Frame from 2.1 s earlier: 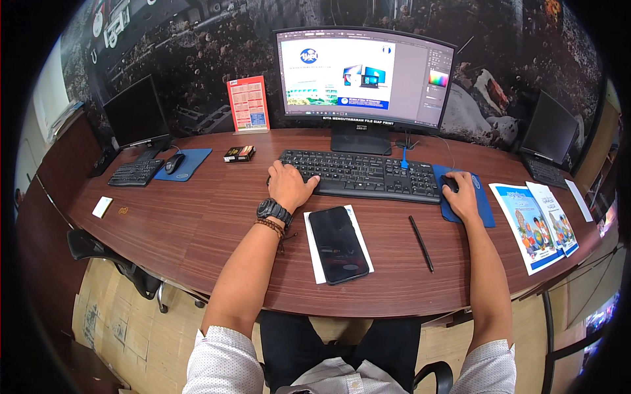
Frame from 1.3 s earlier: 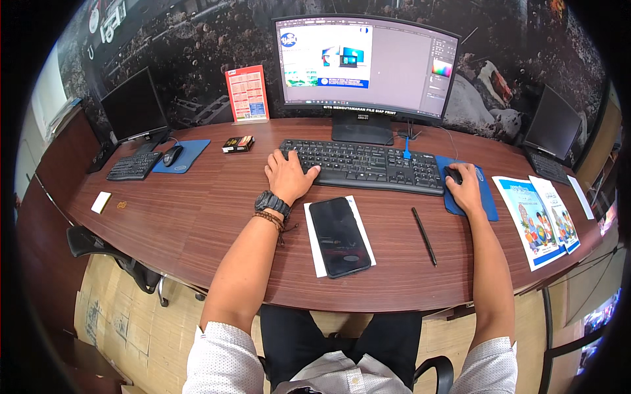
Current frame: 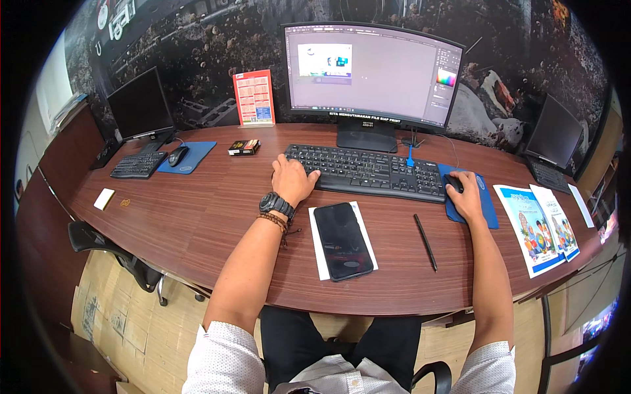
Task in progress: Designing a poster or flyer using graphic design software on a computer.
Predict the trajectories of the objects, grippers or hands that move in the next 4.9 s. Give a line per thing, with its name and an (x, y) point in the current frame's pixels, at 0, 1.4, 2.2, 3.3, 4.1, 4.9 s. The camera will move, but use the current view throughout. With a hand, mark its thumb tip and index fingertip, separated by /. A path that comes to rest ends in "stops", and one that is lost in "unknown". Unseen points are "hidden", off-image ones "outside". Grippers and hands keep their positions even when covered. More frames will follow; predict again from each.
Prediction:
left hand: (317, 173)/(294, 170) (319, 171)/(295, 158) (324, 179)/(288, 162) (324, 179)/(287, 159) (325, 179)/(290, 162) (324, 179)/(292, 165)

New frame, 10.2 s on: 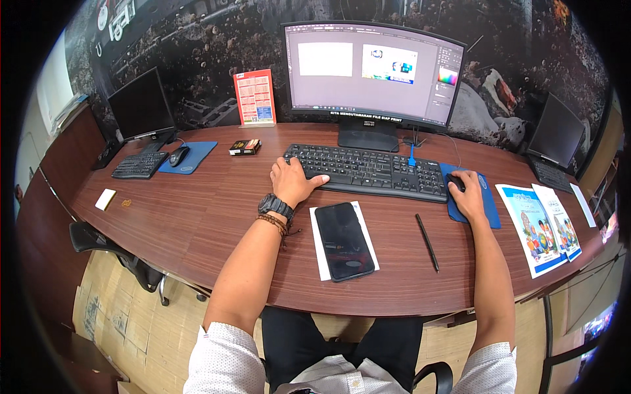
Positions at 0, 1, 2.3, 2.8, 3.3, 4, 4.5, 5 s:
left hand: (326, 179)/(292, 165) (328, 180)/(318, 169) (328, 180)/(299, 157) stops

